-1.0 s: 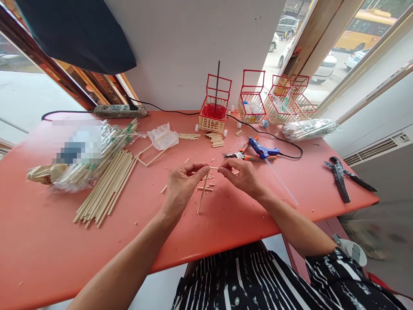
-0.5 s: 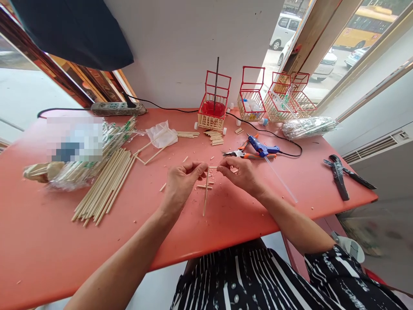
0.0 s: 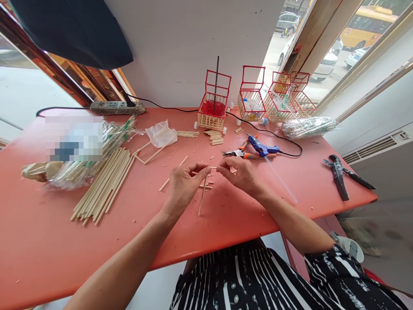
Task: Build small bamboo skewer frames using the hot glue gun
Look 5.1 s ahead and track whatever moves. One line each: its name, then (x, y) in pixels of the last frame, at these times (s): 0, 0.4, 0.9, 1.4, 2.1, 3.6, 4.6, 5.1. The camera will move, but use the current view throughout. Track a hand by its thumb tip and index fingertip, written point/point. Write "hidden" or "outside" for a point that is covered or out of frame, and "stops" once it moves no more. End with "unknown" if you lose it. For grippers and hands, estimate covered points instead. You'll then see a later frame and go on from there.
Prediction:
left hand: (212, 168)/(211, 168) (210, 166)/(211, 168) (213, 167)/(212, 171) (206, 158)/(209, 163) (212, 163)/(209, 174) (210, 169)/(211, 166) (213, 169)/(212, 174) (213, 166)/(212, 173)
right hand: (218, 168)/(221, 173) (219, 167)/(220, 173) (217, 168)/(220, 173) (220, 166)/(221, 171) (216, 169)/(219, 175) (216, 169)/(216, 160) (215, 171)/(216, 173) (216, 170)/(217, 171)

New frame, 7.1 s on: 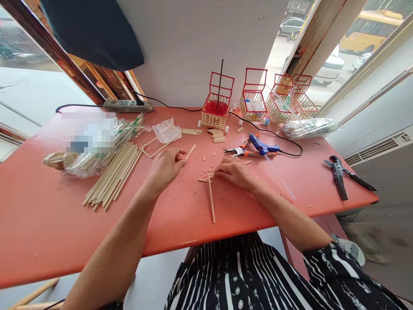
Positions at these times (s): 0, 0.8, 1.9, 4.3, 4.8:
single bamboo skewer: (183, 161) (182, 156) (213, 153) (207, 162) (206, 160)
left hand: (185, 160)/(187, 154) (181, 157)/(182, 157) (218, 156)/(214, 160) (213, 147)/(209, 151) (213, 146)/(211, 150)
right hand: (216, 172)/(215, 174) (215, 173)/(215, 174) (219, 161)/(217, 172) (309, 161)/(293, 146) (271, 152)/(261, 146)

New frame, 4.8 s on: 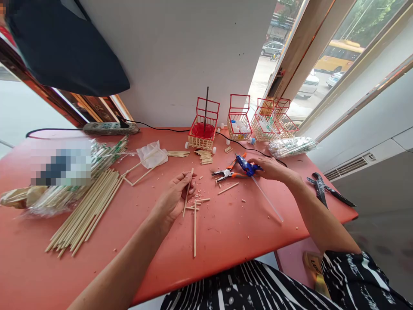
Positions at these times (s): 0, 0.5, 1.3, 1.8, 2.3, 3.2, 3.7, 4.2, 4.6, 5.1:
blue hot glue gun: (248, 167) (259, 147) (228, 171) stops
right hand: (257, 171)/(248, 165) (252, 157)/(244, 155) (223, 181)/(224, 187) (220, 182)/(224, 188) stops

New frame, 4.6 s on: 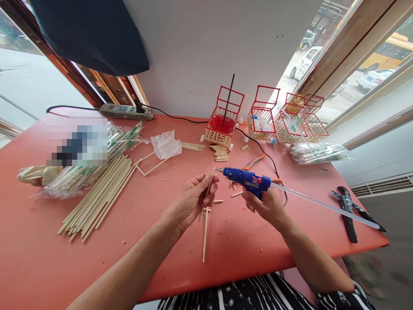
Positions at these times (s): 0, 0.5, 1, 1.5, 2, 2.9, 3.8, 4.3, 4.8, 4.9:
single bamboo skewer: (208, 191) (208, 191) (208, 192) (208, 193) (208, 192) (208, 193) (207, 189) (200, 184) (204, 187) (205, 189)
blue hot glue gun: (249, 180) (249, 179) (250, 179) (248, 180) (250, 180) (248, 182) (251, 181) (275, 165) (265, 168) (265, 169)
left hand: (217, 175)/(218, 182) (217, 174)/(218, 183) (218, 176)/(219, 183) (217, 175)/(218, 183) (217, 175)/(217, 183) (217, 176)/(219, 183) (214, 173)/(217, 181) (206, 168)/(207, 173) (213, 173)/(212, 177) (215, 174)/(214, 178)
right hand: (240, 190)/(245, 196) (239, 190)/(246, 196) (240, 189)/(243, 192) (239, 193)/(239, 192) (239, 192)/(241, 193) (239, 193)/(237, 190) (241, 189)/(244, 190) (276, 174)/(275, 164) (268, 176)/(268, 168) (268, 177)/(268, 170)

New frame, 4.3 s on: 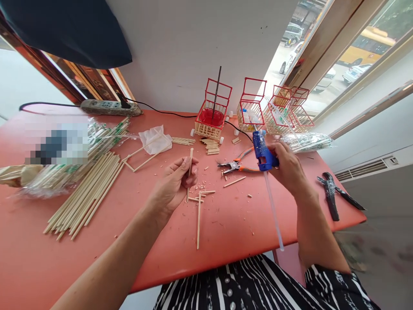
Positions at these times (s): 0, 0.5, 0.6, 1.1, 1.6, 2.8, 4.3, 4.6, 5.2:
L-shaped bamboo skewer frame: (199, 219) (199, 219) (199, 219) (199, 219) (199, 219) (199, 206) stops
single bamboo skewer: (190, 173) (195, 176) (196, 178) (206, 177) (215, 186) (223, 188) (220, 191) stops
blue hot glue gun: (263, 152) (255, 158) (255, 159) stops
left hand: (195, 157)/(197, 163) (202, 162)/(202, 166) (204, 163)/(204, 168) (209, 166)/(209, 169) (215, 173)/(220, 175) (203, 180)/(203, 176) (195, 179)/(195, 178) stops
right hand: (265, 162)/(263, 152) (258, 166)/(258, 158) (258, 166)/(258, 160) (267, 153)/(262, 150) (215, 187)/(218, 195) (219, 185)/(219, 192) (215, 188)/(217, 195) stops

